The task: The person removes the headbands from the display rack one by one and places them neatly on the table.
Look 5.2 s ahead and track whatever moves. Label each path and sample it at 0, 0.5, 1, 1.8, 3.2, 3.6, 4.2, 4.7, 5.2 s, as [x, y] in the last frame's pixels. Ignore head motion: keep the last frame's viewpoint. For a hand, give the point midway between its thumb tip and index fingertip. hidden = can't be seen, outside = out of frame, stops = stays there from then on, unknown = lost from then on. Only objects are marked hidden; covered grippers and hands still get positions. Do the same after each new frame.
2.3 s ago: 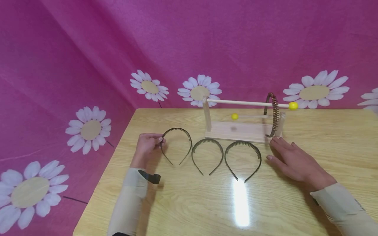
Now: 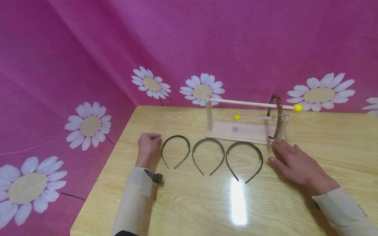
brown beaded headband: [276, 116] [276, 116] [276, 116] [276, 116] [276, 116] [277, 116] [277, 114] [277, 109] [278, 100]
left hand: [164, 136] [182, 127] [207, 123] [241, 124] [280, 125] [281, 126] [280, 123] [280, 118] [281, 114]

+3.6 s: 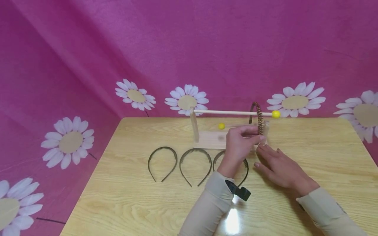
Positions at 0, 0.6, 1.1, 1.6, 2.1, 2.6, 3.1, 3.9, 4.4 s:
brown beaded headband: [258, 123] [258, 121] [257, 116] [258, 108] [255, 105] [247, 104] [228, 104] [213, 118] [209, 130]
left hand: [262, 132] [261, 130] [260, 125] [260, 121] [255, 121] [237, 119] [211, 115] [188, 118] [187, 122]

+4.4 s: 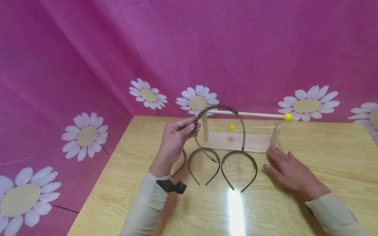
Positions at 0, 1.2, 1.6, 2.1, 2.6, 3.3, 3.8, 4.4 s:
brown beaded headband: [219, 130] [195, 142] [185, 142] [174, 145] [161, 148] [151, 152] [145, 153] [140, 155]
left hand: [197, 121] [180, 128] [172, 130] [163, 132] [153, 136] [144, 138] [138, 140] [134, 143]

